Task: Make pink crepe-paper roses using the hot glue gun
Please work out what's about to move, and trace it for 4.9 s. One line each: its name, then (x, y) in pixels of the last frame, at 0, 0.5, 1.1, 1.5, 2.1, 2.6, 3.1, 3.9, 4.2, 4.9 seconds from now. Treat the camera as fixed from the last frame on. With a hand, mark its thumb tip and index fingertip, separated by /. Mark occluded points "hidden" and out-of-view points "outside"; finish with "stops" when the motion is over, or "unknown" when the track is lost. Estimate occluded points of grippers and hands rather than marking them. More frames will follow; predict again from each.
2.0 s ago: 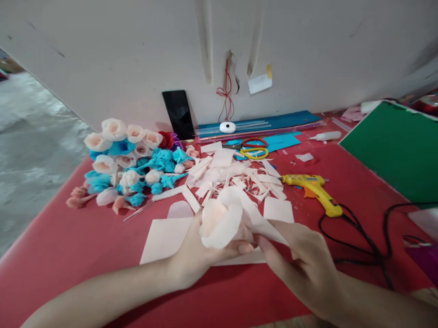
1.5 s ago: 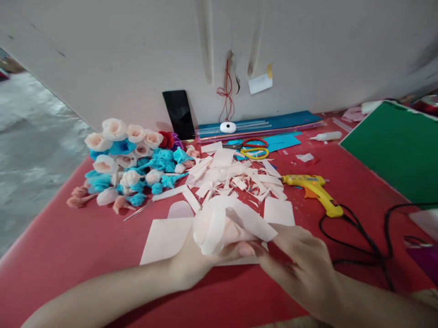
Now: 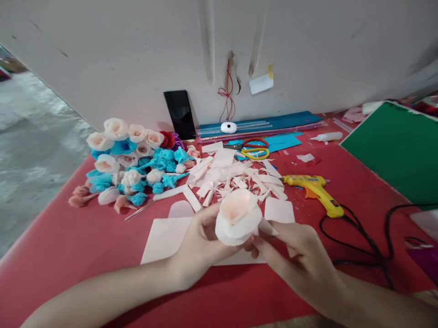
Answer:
pale pink crepe-paper rose on a wire stem: (239, 218) (241, 223) (264, 218) (254, 220) (255, 229) (251, 229) (250, 229) (255, 221) (262, 214) (246, 218)
left hand: (249, 242)/(252, 231) (258, 249)/(245, 206) (237, 241)/(226, 199) (223, 224)/(216, 206) (226, 226)/(220, 218) (227, 229)/(229, 229) (226, 225)/(233, 232) (222, 223)/(220, 226) (237, 219)/(231, 229) (249, 234)/(246, 206)
right hand: (256, 241)/(256, 257) (251, 235)/(251, 245) (261, 244)/(249, 257) (260, 243)/(247, 258) (256, 251)/(242, 264) (253, 240)/(254, 265) (255, 243)/(255, 263) (256, 241)/(254, 277) (268, 232)/(262, 251) (267, 229)/(256, 208)

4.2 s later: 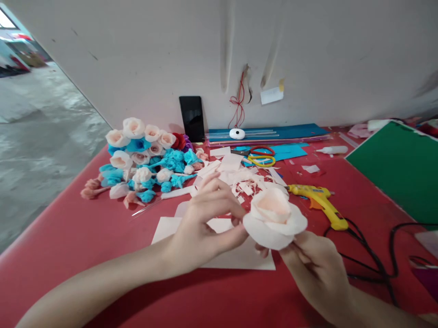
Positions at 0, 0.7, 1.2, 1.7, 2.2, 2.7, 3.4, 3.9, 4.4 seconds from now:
pale pink crepe-paper rose on a wire stem: (274, 219) (259, 222) (253, 225) (249, 224) (240, 237) (244, 243) (242, 242) (243, 249) (249, 246)
left hand: (251, 222)/(246, 230) (261, 237)/(259, 210) (266, 245)/(255, 211) (264, 244)/(254, 201) (263, 269)/(265, 206) (251, 239)/(263, 232) (251, 235)/(260, 234) (261, 256)/(264, 241) (253, 246)/(261, 248)
right hand: (279, 237)/(273, 254) (278, 234)/(270, 213) (273, 232)/(260, 223) (270, 236)/(260, 220) (276, 240)/(266, 223) (273, 239)/(267, 229) (269, 236)/(256, 219) (268, 252)/(258, 253) (271, 251)/(273, 258)

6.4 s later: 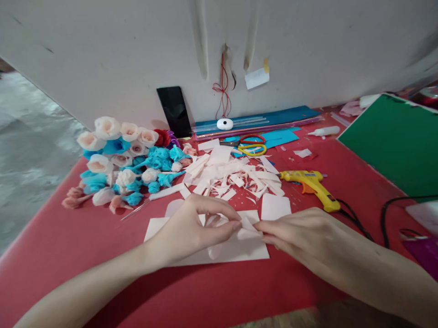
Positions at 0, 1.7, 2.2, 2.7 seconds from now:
pale pink crepe-paper rose on a wire stem: (236, 231) (247, 252) (250, 244) (252, 251)
left hand: (239, 221)/(244, 227) (255, 264)/(269, 264) (260, 245)/(266, 243) (261, 247)/(268, 252)

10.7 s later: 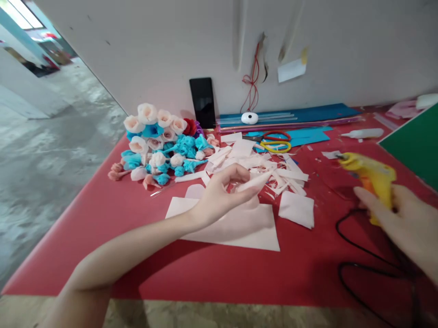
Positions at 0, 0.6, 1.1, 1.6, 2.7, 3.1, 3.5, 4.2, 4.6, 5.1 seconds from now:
pale pink crepe-paper rose on a wire stem: (249, 190) (263, 219) (265, 245) (264, 246) (266, 267) (267, 267) (275, 235) (268, 227) (265, 239) (264, 243)
left hand: (259, 188)/(249, 186) (270, 223)/(265, 209) (276, 252)/(276, 237) (273, 254)/(270, 239) (284, 277)/(283, 239) (282, 278)/(284, 241) (270, 235)/(285, 228) (272, 211)/(282, 211) (275, 217)/(283, 213) (275, 217)/(275, 217)

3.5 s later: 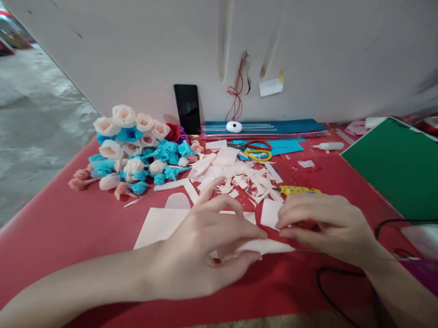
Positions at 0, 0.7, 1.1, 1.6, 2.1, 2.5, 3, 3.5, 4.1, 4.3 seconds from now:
pale pink crepe-paper rose on a wire stem: (255, 248) (248, 240) (246, 253) (244, 256) (245, 259) (243, 260) (245, 253) (246, 223) stops
left hand: (250, 248)/(265, 240) (252, 224)/(261, 222) (255, 229)/(262, 224) (255, 229)/(256, 229) (253, 223)/(254, 229) (255, 222)/(266, 228) (256, 233)/(266, 225) (255, 228)/(259, 208) (250, 222)/(255, 215) (250, 225)/(256, 218)
right hand: (281, 235)/(282, 233) (256, 233)/(254, 236) (257, 240)/(257, 246) (254, 243)/(265, 253) (253, 246)/(264, 255) (251, 247)/(265, 253) (253, 241)/(264, 249) (258, 217)/(260, 227) (267, 215)/(265, 212) (265, 220)/(264, 216)

